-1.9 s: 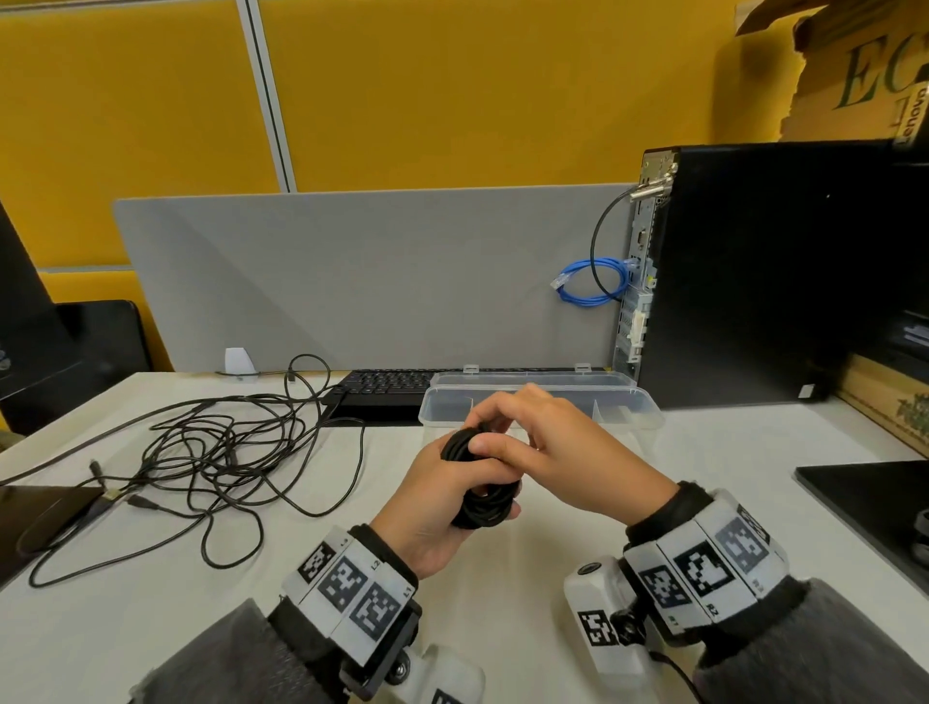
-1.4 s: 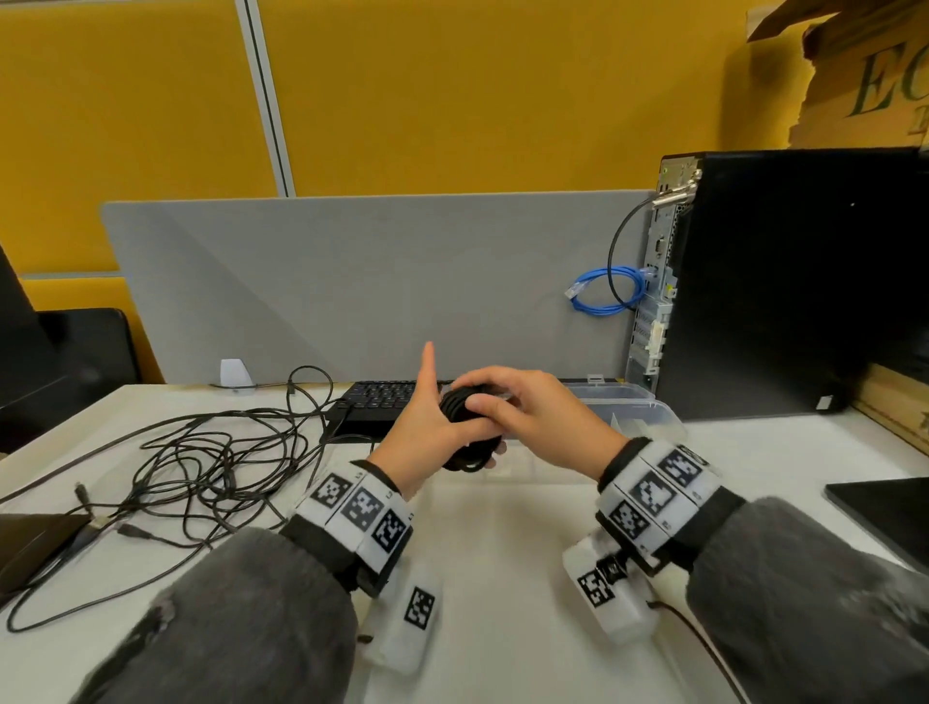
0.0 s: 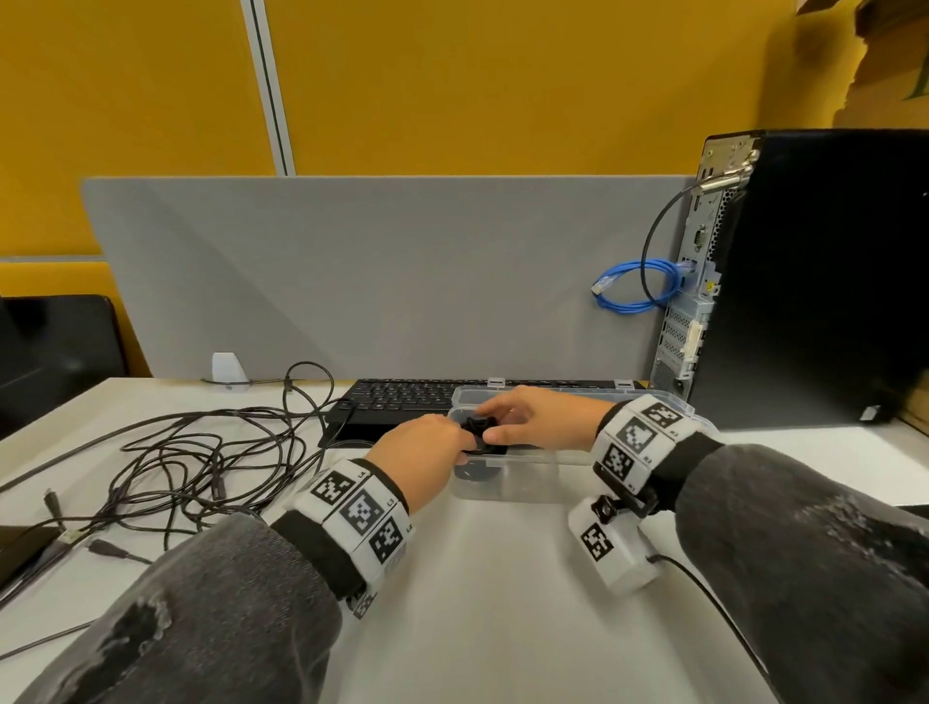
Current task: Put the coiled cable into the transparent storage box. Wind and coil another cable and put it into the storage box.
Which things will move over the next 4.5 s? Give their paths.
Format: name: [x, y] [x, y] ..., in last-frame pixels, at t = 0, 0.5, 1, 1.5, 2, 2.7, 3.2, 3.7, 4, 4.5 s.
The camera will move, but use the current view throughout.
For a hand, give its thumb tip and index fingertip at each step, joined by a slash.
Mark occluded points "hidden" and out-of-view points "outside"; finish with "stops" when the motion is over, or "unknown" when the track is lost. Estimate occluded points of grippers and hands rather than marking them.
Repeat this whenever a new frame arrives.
black cable: [480, 444] [477, 448] [479, 453] [480, 457] [470, 483] [464, 481] stops
black USB cable: hidden hidden hidden hidden hidden [331, 556] [384, 342] [584, 371] [545, 645] [546, 502]
left hand: [466, 445]/[472, 447] [466, 447]/[469, 445] [485, 438]/[481, 444] [475, 469]/[488, 453] [463, 462]/[485, 452] [310, 559]/[295, 468] [316, 478]/[297, 502] [191, 465]/[194, 464] [258, 460]/[236, 439] [493, 583]/[476, 540]
right hand: [481, 435]/[471, 417] [486, 437]/[492, 427] [487, 447]/[492, 441] [496, 449]/[487, 435] [500, 449]/[500, 456] [334, 477]/[338, 488] [531, 168]/[538, 215] outside [757, 367]/[776, 338] [529, 560]/[533, 542]

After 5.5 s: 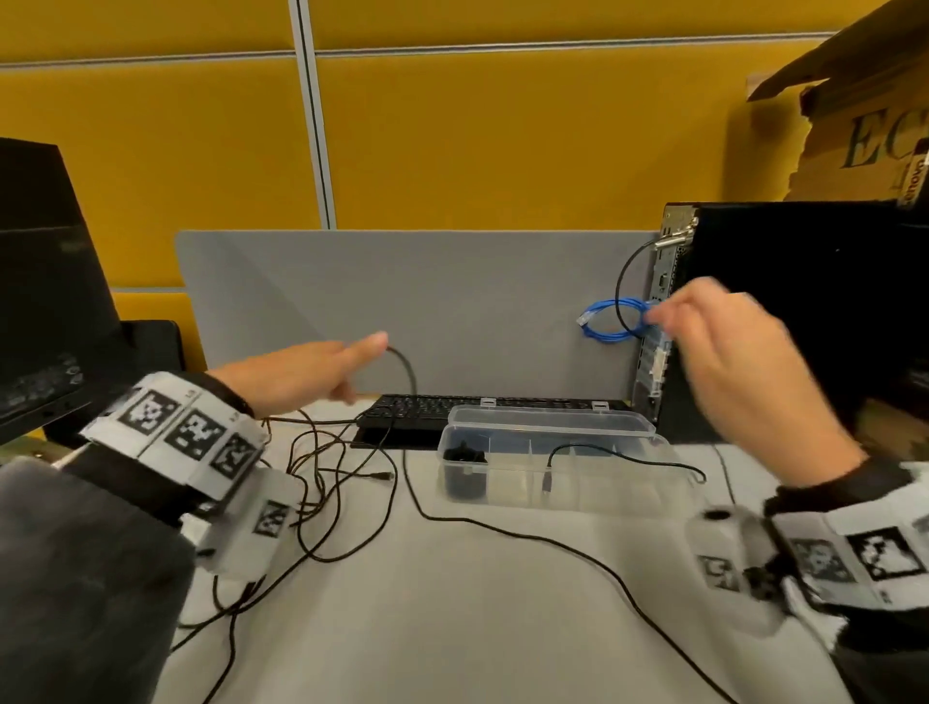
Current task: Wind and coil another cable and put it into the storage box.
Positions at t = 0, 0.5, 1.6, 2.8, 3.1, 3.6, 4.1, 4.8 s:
black USB cable: [501, 531] [533, 411] [595, 459] [456, 499] [499, 465] [478, 464] [564, 415] [465, 436]
left hand: [407, 337]/[373, 388] [415, 343]/[453, 331] [539, 472]/[490, 495] [417, 399]/[445, 392] [505, 423]/[538, 475] [504, 498]/[507, 457] [444, 426]/[451, 479] [463, 400]/[499, 399]
right hand: [663, 302]/[636, 318] [605, 465]/[613, 508] [668, 437]/[694, 470] [469, 535]/[470, 567] [527, 405]/[513, 406] [515, 482]/[541, 513] [781, 349]/[788, 367] [484, 509]/[480, 535]

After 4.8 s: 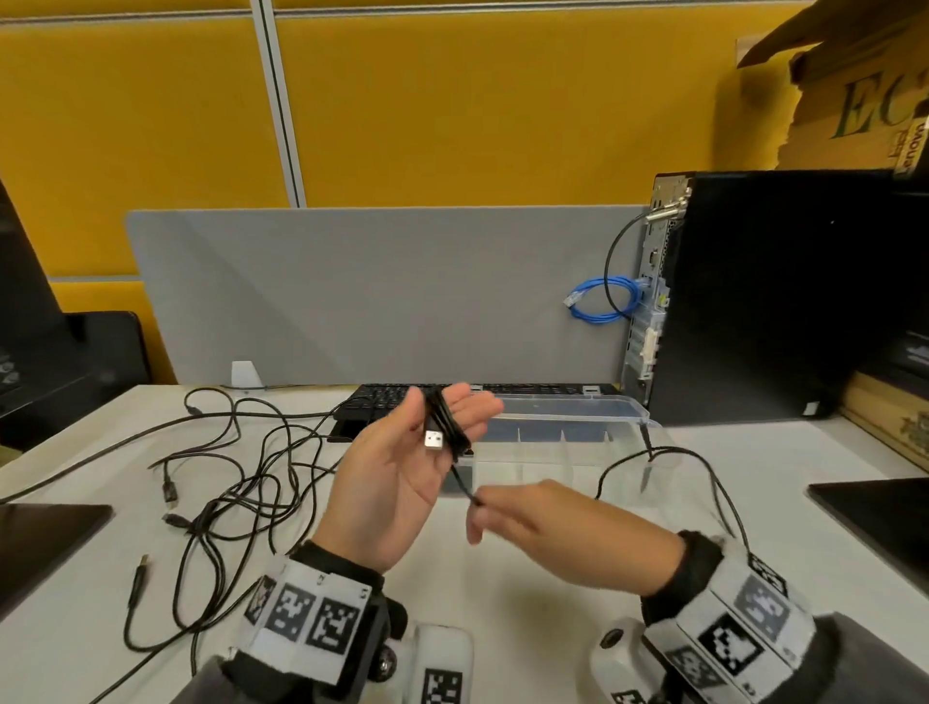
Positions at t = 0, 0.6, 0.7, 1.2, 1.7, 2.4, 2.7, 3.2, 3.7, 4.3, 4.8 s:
black USB cable: [447, 430] [580, 389] [586, 380] [475, 467] [434, 430] [444, 462] [450, 462] [462, 483] [455, 467] [464, 482] [483, 481]
left hand: [443, 390]/[484, 388] [388, 428]/[396, 456] [391, 431]/[400, 462] [418, 444]/[428, 479] [427, 385]/[474, 390] [469, 413]/[478, 433] [461, 416]/[496, 439] [505, 459]/[506, 502] [471, 422]/[483, 479] [471, 438]/[471, 475] [473, 433]/[470, 475]
right hand: [470, 509]/[466, 536] [896, 246]/[884, 307] [906, 204]/[881, 248] [519, 454]/[507, 415] [468, 500]/[461, 533] [487, 467]/[504, 494] [471, 455]/[467, 468] [501, 420]/[515, 446] [492, 429]/[503, 461] [466, 449]/[463, 471] [539, 439]/[531, 471]

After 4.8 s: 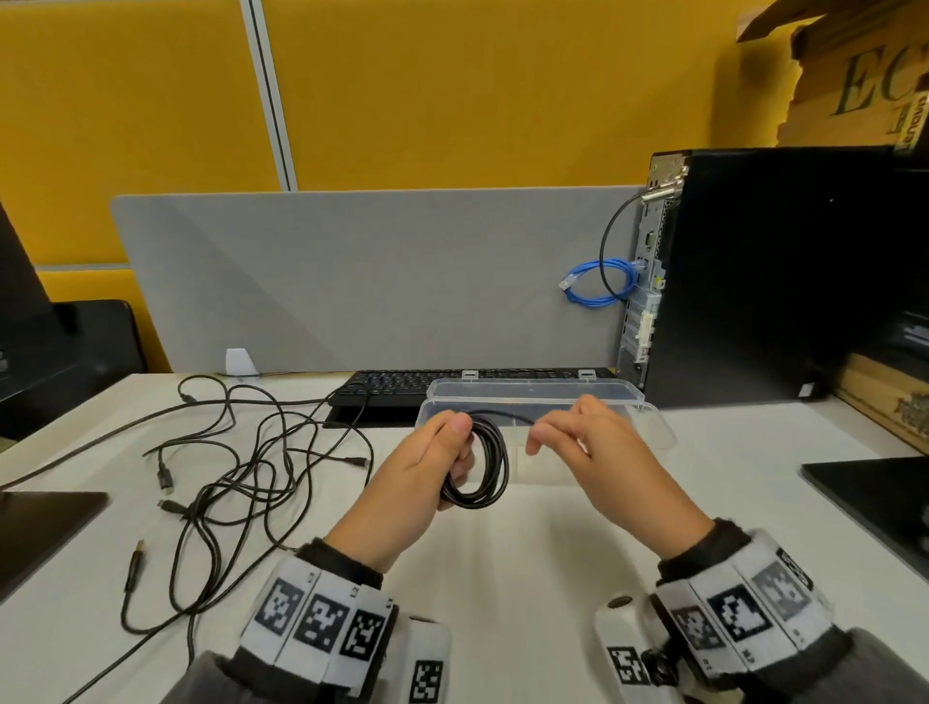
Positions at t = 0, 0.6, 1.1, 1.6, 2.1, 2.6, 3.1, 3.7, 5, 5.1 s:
black USB cable: [476, 463] [468, 462] [456, 455] [451, 453] [457, 450] [452, 455] [441, 454] [446, 458] [458, 460] [454, 453]
left hand: [464, 415]/[463, 457] [458, 418]/[482, 450] [446, 410]/[449, 455] [443, 408]/[460, 436] [441, 405]/[452, 424] [449, 409]/[478, 394] [445, 413]/[461, 419] [447, 412]/[470, 419] [511, 486]/[481, 435] [516, 497]/[472, 430]
right hand: [532, 421]/[524, 453] [482, 438]/[476, 422] [513, 400]/[514, 404] [531, 415]/[537, 410] [471, 426]/[450, 429] [465, 410]/[439, 459] [436, 477]/[466, 473] [473, 466]/[468, 483] [482, 418]/[466, 417] [479, 426]/[463, 426]

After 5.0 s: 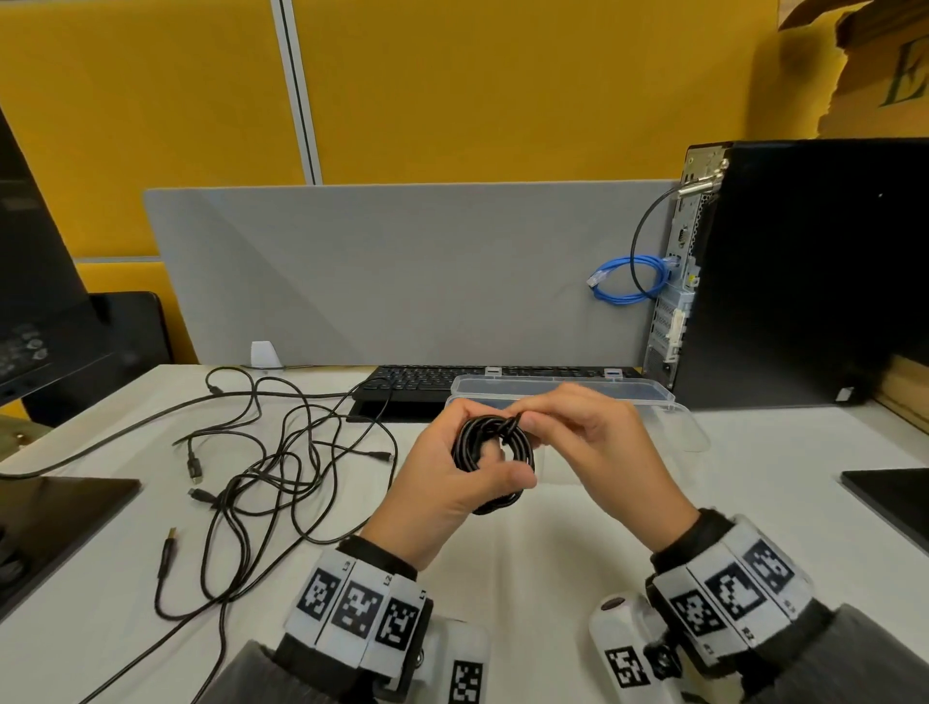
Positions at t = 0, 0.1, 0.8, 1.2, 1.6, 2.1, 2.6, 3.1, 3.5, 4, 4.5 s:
black USB cable: [492, 457] [487, 450] [483, 477] [509, 429] [520, 416] [517, 452] [518, 447] [516, 451] [516, 452] [526, 457] [526, 456]
left hand: [550, 485]/[515, 432] [553, 497]/[505, 427] [535, 512]/[546, 494] [537, 450]/[549, 431] [494, 427]/[504, 423] [488, 435]/[496, 432] [490, 433]/[496, 430] [491, 434]/[496, 431] [490, 436]/[496, 434] [497, 439]/[505, 435] [498, 439]/[505, 436]
right hand: [515, 416]/[499, 414] [511, 423]/[495, 423] [479, 471]/[488, 468] [503, 423]/[486, 421] [514, 395]/[524, 405] [514, 425]/[517, 421] [520, 423]/[519, 419] [514, 424]/[523, 413] [518, 423]/[515, 415] [524, 437]/[530, 423] [529, 430]/[536, 430]

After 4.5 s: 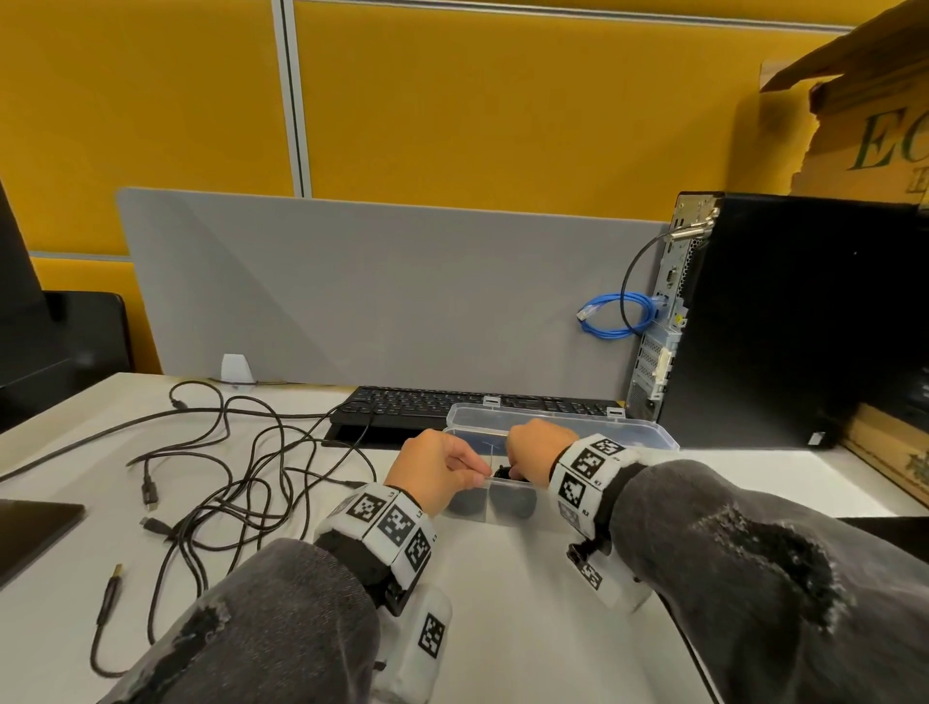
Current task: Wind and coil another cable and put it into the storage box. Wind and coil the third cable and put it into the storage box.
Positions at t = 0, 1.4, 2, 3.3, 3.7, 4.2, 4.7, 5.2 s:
long black cable: hidden [279, 512] [470, 366] [577, 373] [613, 393] [597, 438] [445, 444] [498, 493]
left hand: [484, 473]/[492, 471] [318, 460]/[307, 417] [322, 406]/[280, 453] [571, 357]/[555, 379] [544, 400]/[542, 441] [503, 445]/[511, 482] [441, 398]/[480, 371] [527, 448]/[566, 494]
right hand: [514, 464]/[521, 464] [279, 514]/[279, 485] [744, 238]/[753, 282] [594, 380]/[577, 423] [629, 425]/[638, 329] [605, 420]/[615, 349] [512, 468]/[511, 465] [537, 430]/[503, 430]

